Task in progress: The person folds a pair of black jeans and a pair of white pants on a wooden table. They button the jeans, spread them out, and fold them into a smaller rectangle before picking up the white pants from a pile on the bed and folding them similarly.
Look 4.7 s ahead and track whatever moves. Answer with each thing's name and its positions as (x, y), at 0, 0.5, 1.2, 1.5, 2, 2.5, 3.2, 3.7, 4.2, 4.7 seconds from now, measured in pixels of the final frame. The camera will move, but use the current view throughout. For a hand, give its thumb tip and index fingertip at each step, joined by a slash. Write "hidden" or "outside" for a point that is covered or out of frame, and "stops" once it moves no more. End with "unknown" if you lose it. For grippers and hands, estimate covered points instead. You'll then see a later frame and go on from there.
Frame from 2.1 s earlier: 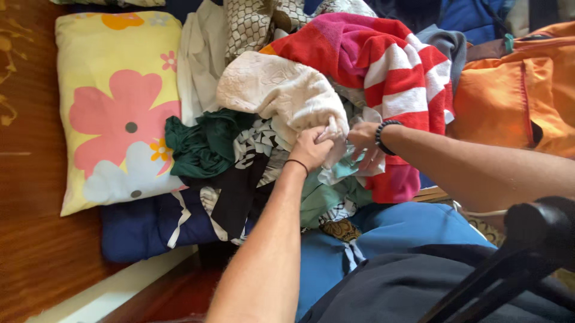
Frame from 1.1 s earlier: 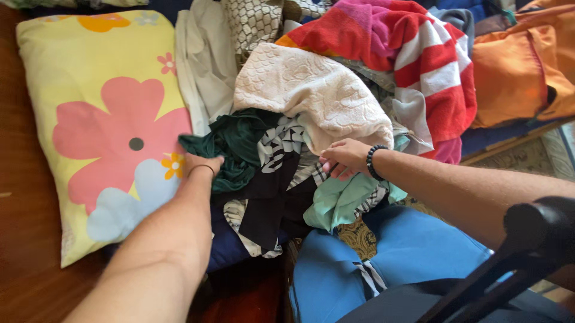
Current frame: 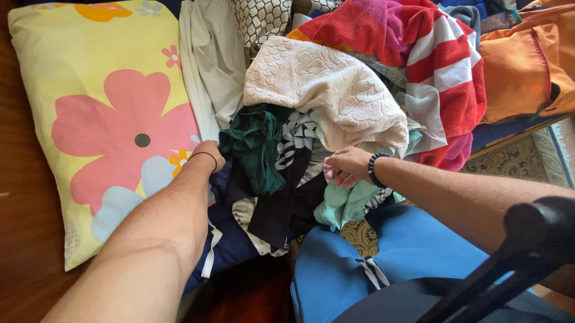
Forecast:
white pants: (211, 67) (209, 71) (213, 110) (335, 202) (352, 251) outside outside outside outside outside
left hand: (215, 161)/(214, 149) (222, 132)/(213, 135) outside/(10, 82) outside outside outside outside outside outside outside
right hand: (326, 160)/(327, 171) (329, 160)/(330, 169) (349, 152)/(334, 182) (350, 175)/(323, 213) (371, 277)/(345, 272) outside outside outside outside outside

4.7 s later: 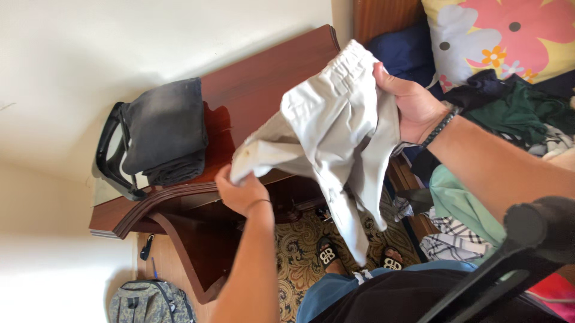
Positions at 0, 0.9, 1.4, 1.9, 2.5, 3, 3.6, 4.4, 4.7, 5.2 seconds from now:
white pants: (334, 135) (332, 157) (312, 100) (297, 89) (297, 95) (290, 77) (294, 84) (291, 80) (288, 80) (288, 73)
left hand: (249, 168)/(230, 167) (246, 188)/(248, 170) (264, 83)/(244, 74) (261, 122)/(239, 129) (239, 106)/(235, 113) (245, 97)/(226, 91) (261, 104)/(240, 98) (259, 113)/(238, 105) (255, 128)/(243, 129) (284, 123)/(278, 123)
right hand: (377, 66)/(346, 78) (384, 107)/(389, 120) (335, 51)/(343, 43) (353, 88)/(364, 78) (352, 71)/(361, 72) (352, 61)/(364, 53) (315, 100)/(321, 78) (312, 102)/(317, 80) (314, 98)/(318, 85) (312, 106)/(315, 106)

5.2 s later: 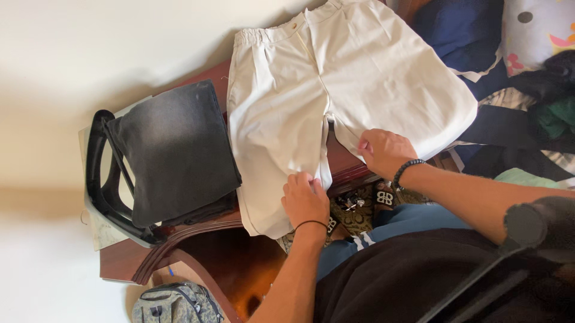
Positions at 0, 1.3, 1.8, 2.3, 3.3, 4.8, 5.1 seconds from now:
white pants: (325, 99) (346, 106) (359, 102) (352, 103) (354, 99) (343, 94) (350, 98)
left hand: (320, 181)/(310, 180) (335, 151)/(328, 150) (330, 134)/(326, 141) (328, 132)/(324, 142) (330, 123)/(306, 106) (321, 108)/(298, 96) (301, 164)/(291, 155)
right hand: (361, 151)/(364, 149) (355, 137)/(357, 133) (340, 143)/(344, 145) (336, 143)/(339, 147) (354, 170)/(360, 167) (361, 191)/(357, 192) (352, 187)/(356, 174)

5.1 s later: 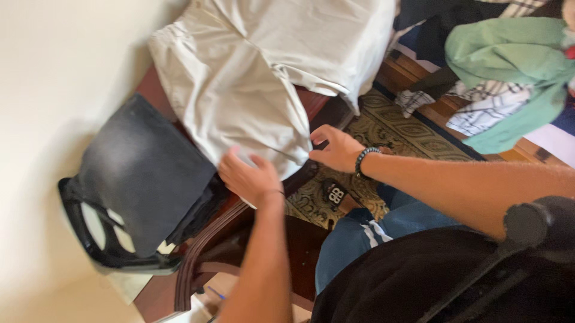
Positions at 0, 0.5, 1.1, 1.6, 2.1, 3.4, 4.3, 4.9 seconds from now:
white pants: (271, 65) (280, 70) (277, 69) (288, 69) (295, 77) (270, 61) (268, 68) (276, 68)
left hand: (252, 155)/(238, 152) (265, 196)/(266, 205) (245, 208)/(248, 212) (259, 213)/(261, 217) (253, 212)/(253, 217) (255, 82)/(233, 66) (321, 95)/(316, 109) (307, 91)/(319, 84)
right hand: (312, 156)/(314, 140) (302, 137)/(307, 143) (296, 126)/(292, 145) (324, 118)/(322, 128) (334, 147)/(351, 155) (404, 20)/(402, 24) (433, 48)/(430, 44) (452, 21)/(445, 20)

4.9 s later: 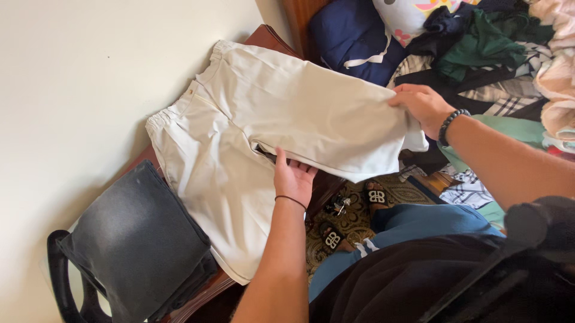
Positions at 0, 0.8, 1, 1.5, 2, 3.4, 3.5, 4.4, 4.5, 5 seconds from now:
white pants: (259, 133) (255, 135) (244, 140) (245, 142) (245, 133) (258, 134) (262, 134) (276, 151) (276, 157) (318, 172)
left hand: (284, 150)/(294, 144) (279, 149)/(292, 137) (256, 156)/(270, 152) (267, 167)/(278, 178) (269, 135)/(257, 123) (295, 150)/(251, 111) (294, 148)/(250, 110) (375, 189)/(350, 191) (389, 205)/(380, 209) (432, 240)/(416, 232)
right hand: (390, 99)/(386, 98) (320, 115)/(308, 123) (323, 118)/(317, 123) (335, 105)/(331, 111) (342, 104)/(346, 111) (395, 168)/(402, 167) (402, 162)/(409, 166) (429, 168)/(418, 179) (426, 168)/(414, 178) (477, 208)/(459, 207)

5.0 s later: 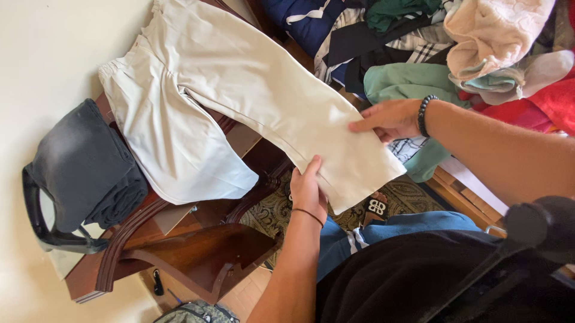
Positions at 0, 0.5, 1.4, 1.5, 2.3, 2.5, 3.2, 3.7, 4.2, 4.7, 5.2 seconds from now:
white pants: (207, 92) (213, 85) (216, 83) (216, 81) (260, 97) (261, 97) (264, 85) (269, 78) (250, 100) (189, 103) (189, 103)
left hand: (317, 159)/(312, 158) (354, 177)/(353, 176) (335, 178)/(344, 174) (335, 180)/(340, 183) (291, 47)/(318, 41) (297, 46)/(312, 46) (289, 29)/(296, 25) (301, 85)/(284, 26) (262, 129)/(250, 61) (224, 114)/(211, 103) (146, 139)/(139, 136)
right hand: (351, 125)/(348, 132) (378, 119)/(367, 141) (378, 125)/(375, 134) (376, 132)/(375, 138) (387, 126)/(391, 126) (401, 133)/(404, 132) (439, 142)/(445, 146) (444, 134)/(450, 145) (429, 161)/(440, 172) (377, 153)/(380, 154) (258, 91)/(263, 95)

